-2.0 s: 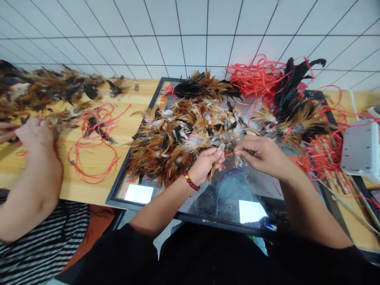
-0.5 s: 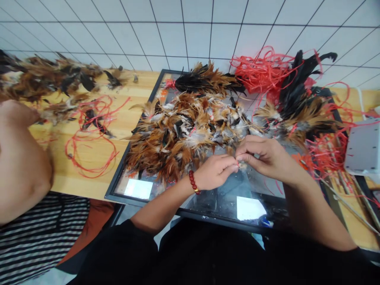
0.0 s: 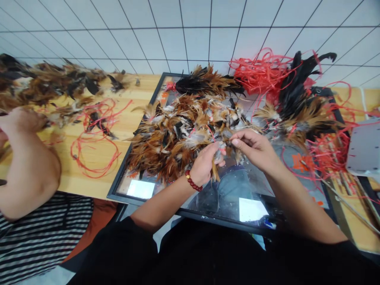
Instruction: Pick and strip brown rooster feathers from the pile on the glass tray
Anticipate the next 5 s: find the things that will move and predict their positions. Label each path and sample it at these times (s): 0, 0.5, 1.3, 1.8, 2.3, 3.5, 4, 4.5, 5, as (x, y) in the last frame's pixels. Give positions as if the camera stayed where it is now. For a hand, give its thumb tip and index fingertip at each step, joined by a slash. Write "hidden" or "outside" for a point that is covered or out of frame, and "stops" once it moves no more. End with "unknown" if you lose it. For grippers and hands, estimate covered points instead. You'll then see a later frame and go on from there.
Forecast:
small brown feather bundle tied with red string: (217, 158) (212, 155) (223, 165) (222, 163) (214, 157) (222, 163) (223, 166) (225, 167) (226, 163)
right hand: (231, 142)/(230, 141) (221, 148)/(224, 152) (236, 141)/(229, 135) (237, 148)/(233, 149) (228, 153)/(225, 151) (231, 145)/(228, 148) (229, 146)/(227, 149) (234, 147)/(230, 151) (233, 144)/(228, 139)

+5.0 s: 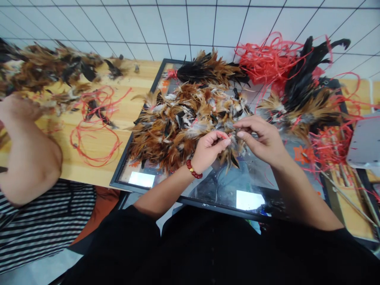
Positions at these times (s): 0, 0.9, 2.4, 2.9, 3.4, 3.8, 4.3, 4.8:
small brown feather bundle tied with red string: (229, 152) (229, 148) (226, 149) (226, 150) (225, 150) (225, 149) (227, 142) (223, 141)
left hand: (233, 140)/(229, 143) (235, 146)/(232, 150) (225, 139)/(221, 138) (231, 142)/(220, 140) (222, 140)/(223, 137) (225, 141)/(227, 139) (222, 131)/(221, 121) (230, 137)/(226, 142)
right hand: (237, 133)/(232, 128) (231, 137)/(227, 132) (228, 141)/(226, 140) (226, 142)/(225, 135) (225, 138)/(223, 136) (227, 139)/(226, 138) (237, 132)/(236, 134) (234, 136)/(232, 137)

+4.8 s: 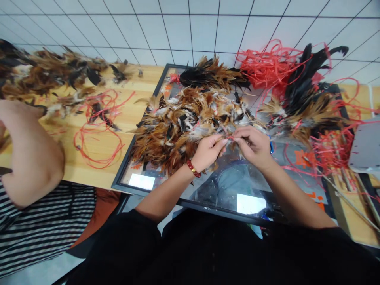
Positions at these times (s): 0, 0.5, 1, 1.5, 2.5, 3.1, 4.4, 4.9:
small brown feather bundle tied with red string: (224, 145) (222, 141) (222, 137) (219, 137) (228, 148) (219, 145) (232, 152) (234, 154)
left hand: (231, 141)/(228, 145) (224, 140)/(227, 134) (226, 136)/(223, 141) (223, 138)/(220, 140) (231, 145)/(236, 140) (221, 134)/(223, 141) (234, 150)/(234, 159) (233, 153)/(231, 161)
right hand: (236, 140)/(234, 140) (231, 136)/(237, 135) (237, 133)/(240, 134) (241, 134)/(238, 124) (229, 139)/(228, 141) (234, 134)/(229, 134) (234, 144)/(233, 147) (235, 145)/(233, 148)

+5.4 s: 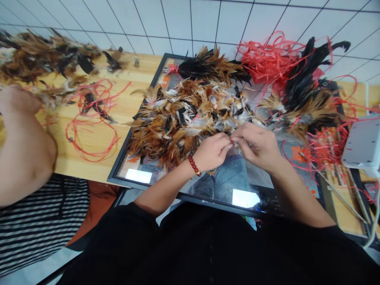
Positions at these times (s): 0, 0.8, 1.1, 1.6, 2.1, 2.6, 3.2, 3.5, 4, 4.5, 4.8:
small brown feather bundle tied with red string: (231, 146) (216, 143) (217, 140) (218, 141) (222, 137) (223, 151) (227, 141) (226, 142) (223, 135) stops
left hand: (231, 144)/(230, 150) (220, 124)/(220, 131) unknown
right hand: (234, 141)/(230, 143) (221, 142)/(223, 134) (225, 137)/(226, 141) (233, 129)/(233, 129) (231, 137)/(230, 138) (228, 147)/(222, 147) (230, 136)/(230, 139) (229, 135)/(227, 137) (225, 137)/(225, 133) (228, 135)/(225, 126) (228, 136)/(226, 133)

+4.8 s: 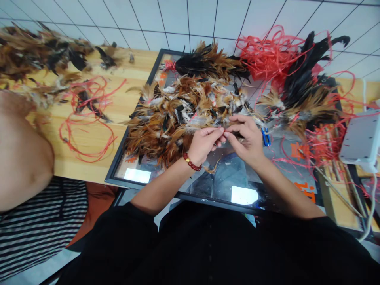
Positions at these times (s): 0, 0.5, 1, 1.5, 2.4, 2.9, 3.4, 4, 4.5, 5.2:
left hand: (227, 128)/(225, 137) (226, 134)/(223, 130) (227, 135)/(222, 132) (223, 130)/(225, 127) (225, 132)/(227, 133) (222, 129)/(219, 136) (230, 131)/(225, 134) (232, 135)/(225, 136) (228, 134)/(219, 131) (223, 133)/(223, 132)
right hand: (227, 134)/(226, 131) (229, 135)/(229, 136) (225, 139)/(220, 134) (225, 141)/(221, 135) (230, 133)/(227, 128) (239, 129)/(236, 130) (233, 131)/(231, 133) (230, 132)/(227, 130) (231, 133)/(228, 133) (228, 132)/(223, 126)

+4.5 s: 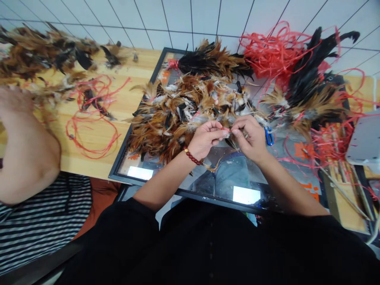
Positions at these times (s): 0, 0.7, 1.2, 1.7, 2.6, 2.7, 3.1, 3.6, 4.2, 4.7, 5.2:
small brown feather bundle tied with red string: (230, 137) (226, 132) (227, 131) (227, 131) (229, 124) (233, 124) (239, 127) (233, 119) (226, 119) (231, 121) (232, 126)
blue thread snips: (268, 135) (268, 135) (268, 135) (268, 135) (268, 135) (270, 136) (275, 137) (282, 138) (266, 135) (238, 129) (236, 139)
left hand: (230, 131)/(221, 129) (225, 131)/(225, 130) (225, 129)/(220, 125) (230, 127)/(224, 130) (233, 137)/(229, 142) (235, 136)/(229, 141) (238, 138)/(231, 141) (235, 132)/(231, 136) (229, 128)/(228, 130) (234, 130)/(228, 140) (236, 139)/(231, 143)
right hand: (233, 131)/(230, 131) (230, 130)/(225, 124) (229, 130)/(230, 132) (232, 132)/(231, 133) (243, 119)/(242, 119) (249, 116)/(245, 116) (252, 121)/(250, 125) (279, 144)/(282, 146) (262, 142)/(258, 134) (243, 135)/(239, 125) (236, 142)/(234, 135)

